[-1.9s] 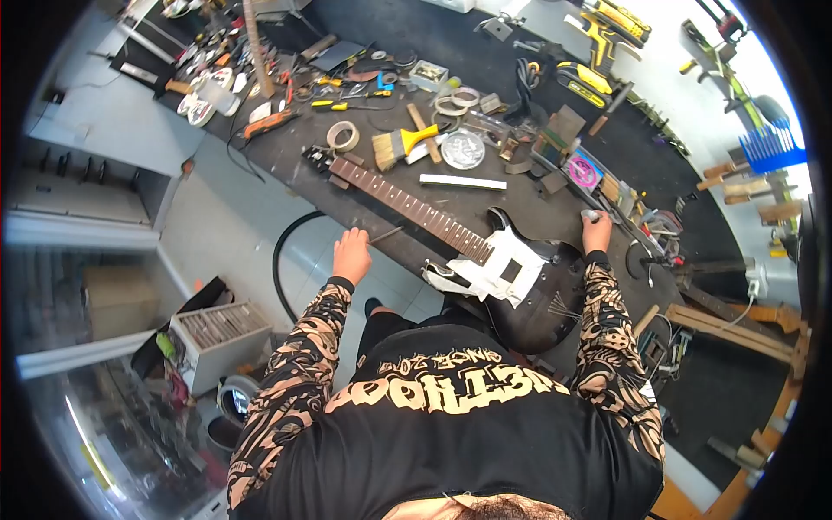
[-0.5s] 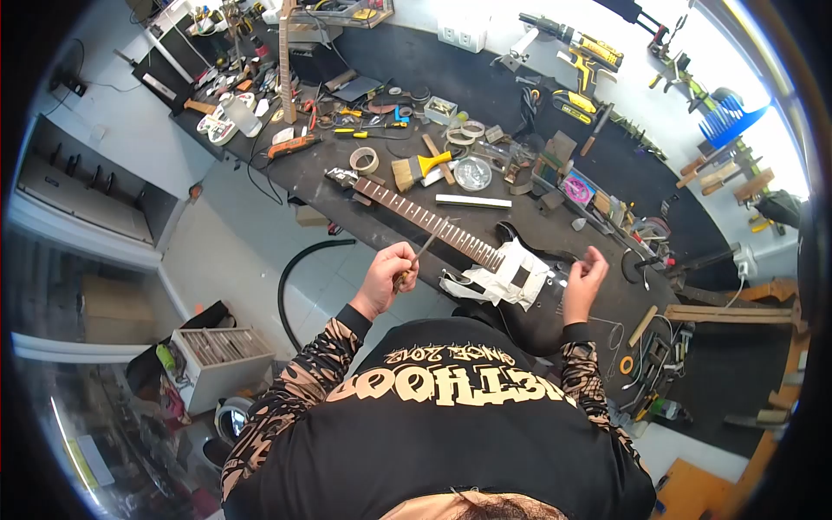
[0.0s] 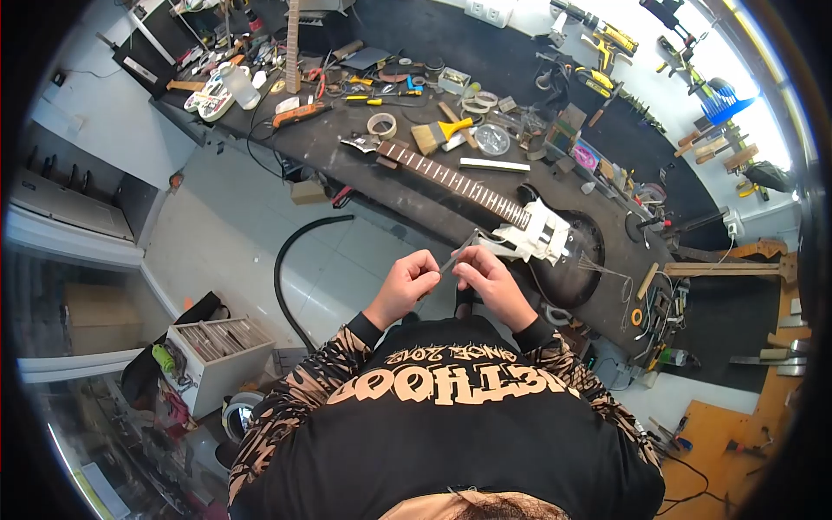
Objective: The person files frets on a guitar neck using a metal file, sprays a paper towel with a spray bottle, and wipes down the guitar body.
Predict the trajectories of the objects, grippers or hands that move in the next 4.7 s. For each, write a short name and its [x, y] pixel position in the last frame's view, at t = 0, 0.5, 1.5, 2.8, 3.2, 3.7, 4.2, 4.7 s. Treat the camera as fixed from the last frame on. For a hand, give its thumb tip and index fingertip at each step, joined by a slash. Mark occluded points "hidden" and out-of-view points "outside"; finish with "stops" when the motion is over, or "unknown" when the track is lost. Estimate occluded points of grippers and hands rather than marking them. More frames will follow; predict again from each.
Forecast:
thin metal file with yellow-black handle: [451, 261] [434, 300] [435, 318] [481, 213] [481, 220] [482, 223] [484, 219] [490, 209]
left hand: [439, 276]/[433, 280] [413, 317]/[406, 319] [412, 329]/[416, 326] [470, 227]/[478, 214] [470, 234]/[479, 220] [470, 236]/[481, 223] [473, 238]/[483, 220] [477, 232]/[487, 212]
right hand: [459, 268]/[454, 260] [468, 274]/[465, 276] [500, 308]/[501, 308] [503, 223]/[500, 207] [500, 226]/[496, 207] stops

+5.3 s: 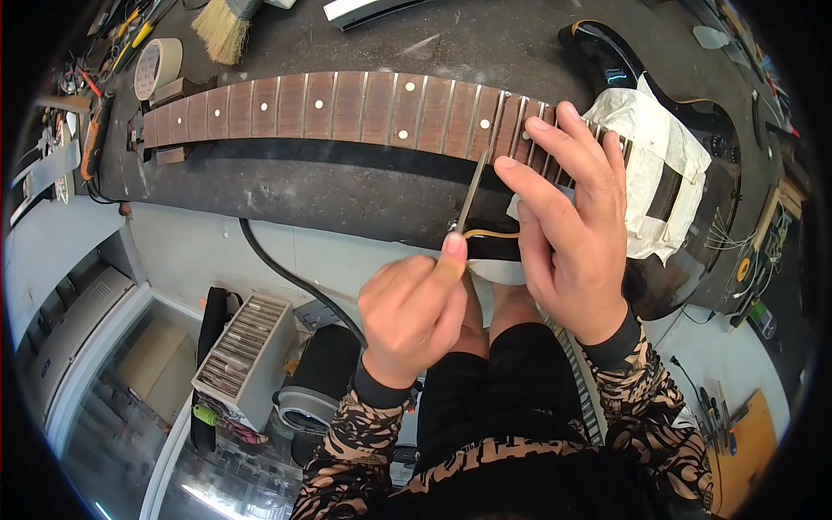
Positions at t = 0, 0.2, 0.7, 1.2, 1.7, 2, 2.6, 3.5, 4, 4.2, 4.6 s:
thin metal file with yellow-black handle: [467, 208] [479, 166] [462, 213] [471, 193] [486, 136] [481, 156] [469, 198] [476, 178] [488, 134] [470, 197] [470, 199]
left hand: [446, 256]/[463, 226] [452, 235]/[471, 201] [436, 264]/[456, 238] [449, 260]/[465, 215] [463, 234]/[477, 179] [462, 236]/[476, 183] [446, 256]/[464, 224] [454, 257]/[467, 205] [462, 232]/[480, 175] [450, 264]/[466, 215] [450, 270]/[463, 222]

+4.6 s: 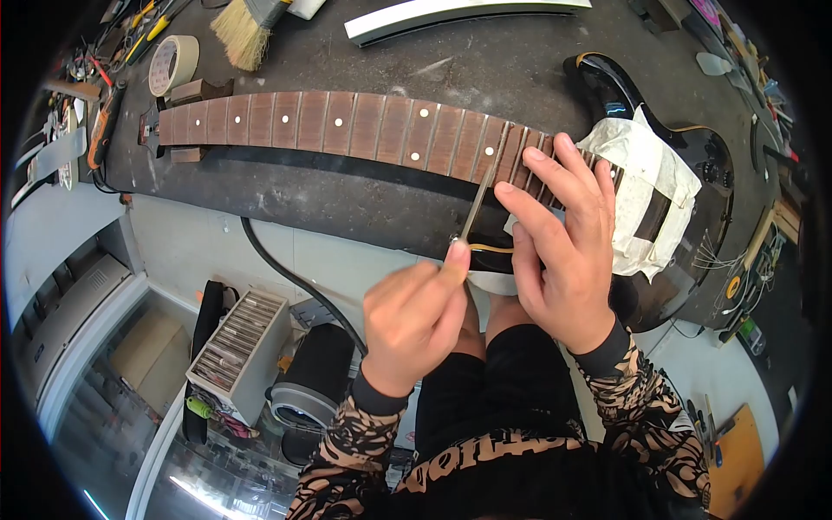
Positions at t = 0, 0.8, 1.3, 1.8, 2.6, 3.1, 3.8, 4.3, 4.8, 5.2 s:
thin metal file with yellow-black handle: [472, 216] [478, 196] [499, 130] [481, 188] [479, 196] [493, 154] [485, 177] [500, 123] [480, 197] [475, 211]
left hand: [450, 279]/[465, 237] [454, 267]/[471, 221] [473, 219]/[491, 166] [457, 262]/[474, 215] [459, 259]/[476, 208] [467, 238]/[487, 187] [464, 246]/[483, 194] [475, 218]/[495, 158] [461, 260]/[477, 216] [456, 267]/[473, 223]

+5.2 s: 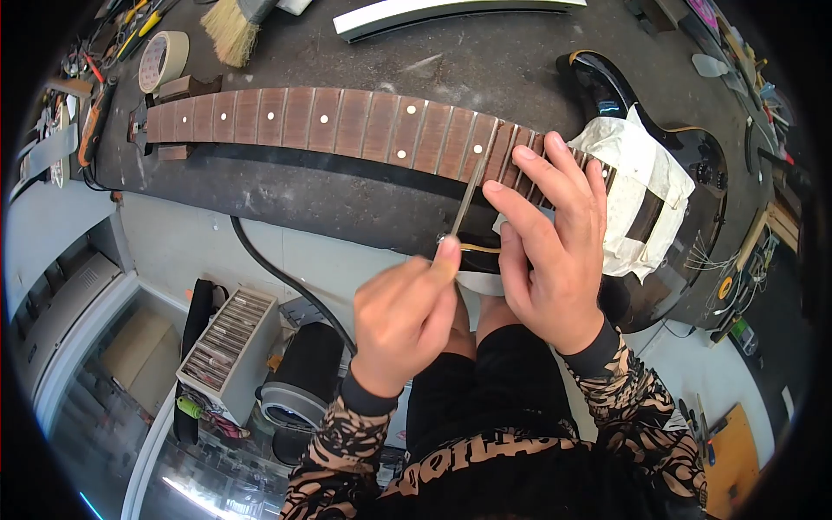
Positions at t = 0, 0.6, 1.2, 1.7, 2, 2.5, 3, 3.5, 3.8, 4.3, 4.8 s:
thin metal file with yellow-black handle: [463, 211] [489, 131] [461, 217] [462, 245] [511, 290] [476, 228] [476, 223] [478, 213] [438, 246] [358, 253] [340, 268]
left hand: [444, 267]/[461, 222] [457, 230]/[478, 179] [441, 274]/[457, 232] [435, 298]/[448, 272] [468, 325]/[485, 306] [449, 289]/[461, 253] [448, 278]/[467, 240] [447, 277]/[470, 239] [420, 306]/[413, 269] [365, 305]/[329, 249] [353, 316]/[317, 270]
right hand: [523, 233]/[490, 187] [523, 232]/[488, 188] [524, 231]/[488, 189] [526, 228]/[493, 196] [533, 263]/[527, 244] [538, 236]/[533, 201] [537, 242]/[501, 201] [537, 240]/[501, 200] [538, 238]/[511, 197] [502, 284]/[479, 257] [497, 295]/[461, 261]

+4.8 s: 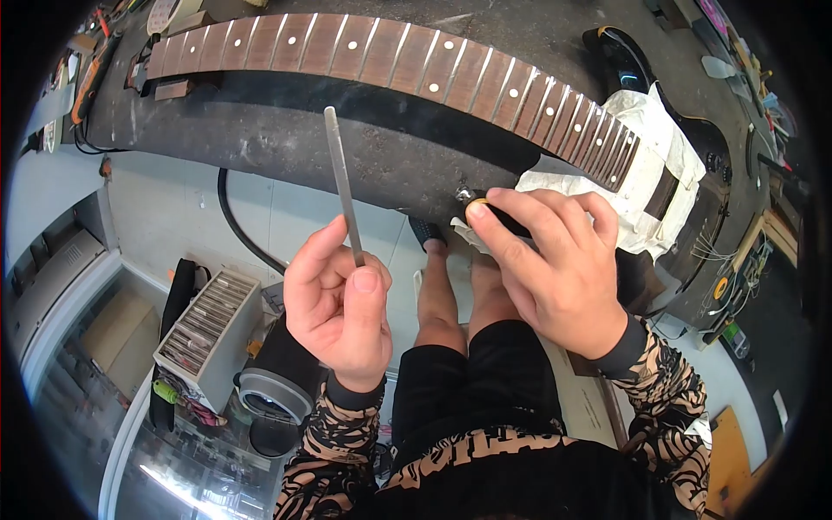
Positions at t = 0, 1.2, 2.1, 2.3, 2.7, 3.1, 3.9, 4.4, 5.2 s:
thin metal file with yellow-black handle: [348, 212] [269, 402] outside outside [202, 471] [106, 428] [175, 261] [230, 191] [328, 144]
left hand: [359, 270]/[321, 214] [245, 452]/[252, 422] outside outside [179, 518]/[187, 510] unknown
right hand: [518, 261]/[486, 215] [435, 435]/[424, 434] outside outside [132, 463]/[199, 451] unknown

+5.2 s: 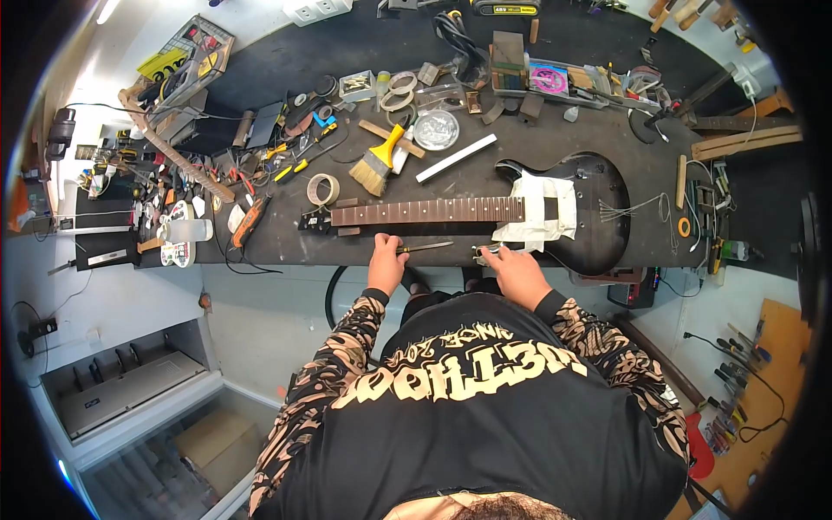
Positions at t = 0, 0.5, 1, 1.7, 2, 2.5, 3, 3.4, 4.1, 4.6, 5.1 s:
thin metal file with yellow-black handle: [421, 247] [399, 238] stops
left hand: [405, 253]/[399, 242] [403, 248]/[391, 234] [400, 260]/[386, 233] [398, 273]/[390, 238] [397, 274]/[390, 238] [395, 272]/[385, 238] stops
right hand: [500, 272]/[484, 249] [480, 282]/[473, 275] [470, 264]/[467, 257] [524, 269]/[525, 279] [523, 261]/[523, 279] [525, 263]/[532, 274] stops

